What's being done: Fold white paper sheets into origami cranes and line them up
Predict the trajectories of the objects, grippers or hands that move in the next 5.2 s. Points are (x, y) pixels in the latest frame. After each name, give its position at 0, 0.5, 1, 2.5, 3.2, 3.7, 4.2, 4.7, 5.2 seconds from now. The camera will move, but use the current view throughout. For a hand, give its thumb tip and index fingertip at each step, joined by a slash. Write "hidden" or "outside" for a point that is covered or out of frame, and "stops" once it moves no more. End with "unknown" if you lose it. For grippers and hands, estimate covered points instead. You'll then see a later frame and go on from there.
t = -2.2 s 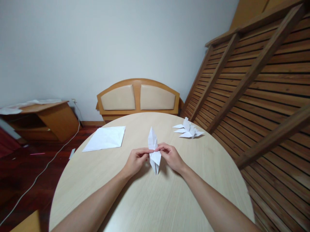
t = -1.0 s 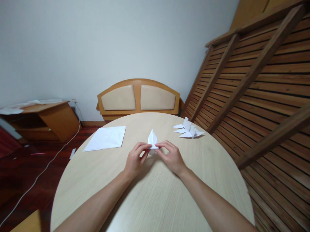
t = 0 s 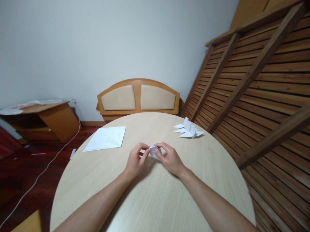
white origami crane: (154, 151) (154, 151) (155, 146) (155, 151) (155, 156) (157, 159) (158, 161) (153, 150) (154, 145)
left hand: (150, 149)/(150, 150) (149, 148)/(150, 149) (151, 149)/(149, 149) (154, 153)/(151, 156) (154, 152)/(151, 157) (157, 158)/(154, 159) (158, 159)/(155, 160) (153, 150)/(150, 152) (153, 152)/(149, 150)
right hand: (155, 150)/(152, 147) (155, 149)/(153, 148) (158, 147)/(163, 135) (156, 148)/(156, 150) (154, 151)/(155, 148) (155, 150)/(156, 153) (157, 148)/(157, 152) (154, 156)/(153, 146) (156, 150)/(160, 148)

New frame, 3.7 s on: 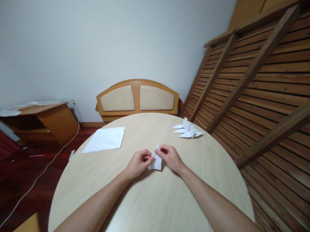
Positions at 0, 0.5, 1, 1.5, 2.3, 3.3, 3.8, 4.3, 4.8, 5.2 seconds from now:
white origami crane: (156, 160) (157, 162) (152, 151) (153, 146) (152, 145) (153, 151) (153, 150) (154, 152) (154, 149) (153, 147)
left hand: (156, 158)/(153, 160) (157, 160)/(154, 161) (152, 151)/(150, 152) (152, 153)/(148, 151) (151, 151)/(148, 150) (149, 154)/(154, 153) (151, 153)/(149, 153) (151, 153)/(149, 152) (150, 153)/(152, 147) (150, 151)/(152, 148)
right hand: (154, 150)/(155, 154) (156, 148)/(157, 153) (153, 156)/(153, 147) (155, 151)/(160, 148) (154, 152)/(155, 147) (156, 152)/(155, 151) (155, 153)/(158, 147) (156, 152)/(159, 146) (155, 153)/(155, 145) (154, 153)/(153, 148)

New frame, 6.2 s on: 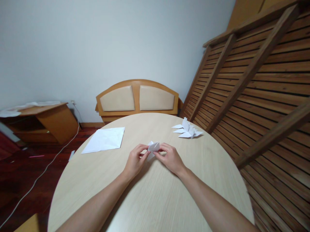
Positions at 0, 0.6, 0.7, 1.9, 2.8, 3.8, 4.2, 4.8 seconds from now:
right hand: (155, 152)/(154, 153) (155, 148)/(156, 150) (156, 148)/(156, 150) (154, 151)/(155, 153) (155, 149)/(155, 150) (164, 141)/(163, 137) (164, 142)/(162, 138) (162, 143)/(163, 140)

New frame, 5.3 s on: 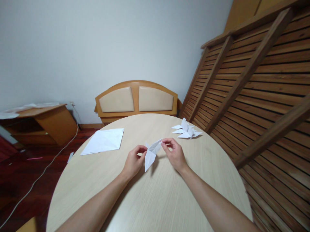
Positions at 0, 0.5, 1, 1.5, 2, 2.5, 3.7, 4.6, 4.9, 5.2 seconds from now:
right hand: (162, 142)/(161, 142) (161, 142)/(160, 143) (162, 141)/(162, 141) (162, 143)/(159, 141) (161, 144)/(161, 143) (161, 143)/(160, 145) (157, 152)/(155, 146) (155, 154)/(155, 146) (156, 152)/(153, 150) (155, 153)/(153, 152)

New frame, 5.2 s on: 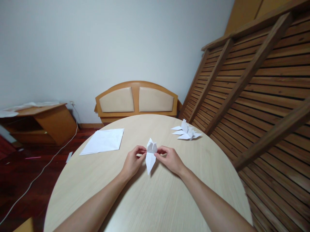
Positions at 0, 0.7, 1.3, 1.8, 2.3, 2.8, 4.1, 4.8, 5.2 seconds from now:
white origami crane: (151, 154) (188, 132) (202, 132) (193, 140) stops
white paper sheet: (104, 141) (104, 141) (104, 141) (104, 141) (104, 141) (102, 140) (148, 160) (149, 162) (150, 162)
left hand: (148, 153)/(147, 151) (148, 158)/(148, 151) (148, 158)/(147, 151) (147, 158)/(148, 152) (144, 155)/(145, 148) (118, 145)/(112, 140) (145, 161)/(144, 149) (145, 158)/(147, 147) (143, 157)/(143, 148)
right hand: (154, 154)/(153, 153) (191, 134)/(192, 138) (205, 134)/(208, 135) (194, 142)/(195, 144) (195, 142)/(198, 144) (194, 136)/(203, 137) (162, 148)/(162, 142) (147, 157)/(148, 147) (152, 154)/(155, 145)

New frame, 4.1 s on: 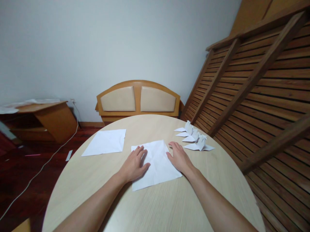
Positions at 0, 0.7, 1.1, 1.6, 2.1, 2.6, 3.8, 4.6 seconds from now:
white paper sheet: (155, 164) (155, 167) (157, 166) (157, 166) (157, 161) (156, 159) (155, 152) (155, 145)
left hand: (149, 164)/(148, 152) (149, 161)/(151, 149) (147, 160)/(146, 150) (152, 162)/(152, 151) (152, 165)/(153, 153) (152, 174)/(154, 157) (143, 156)/(143, 161) (144, 152)/(141, 144)
right hand: (167, 151)/(167, 145) (151, 160)/(152, 149) (156, 157)/(160, 147) (157, 158)/(160, 147) (159, 155)/(157, 148) (157, 183)/(153, 156) (175, 155)/(167, 153) (172, 148)/(171, 139)

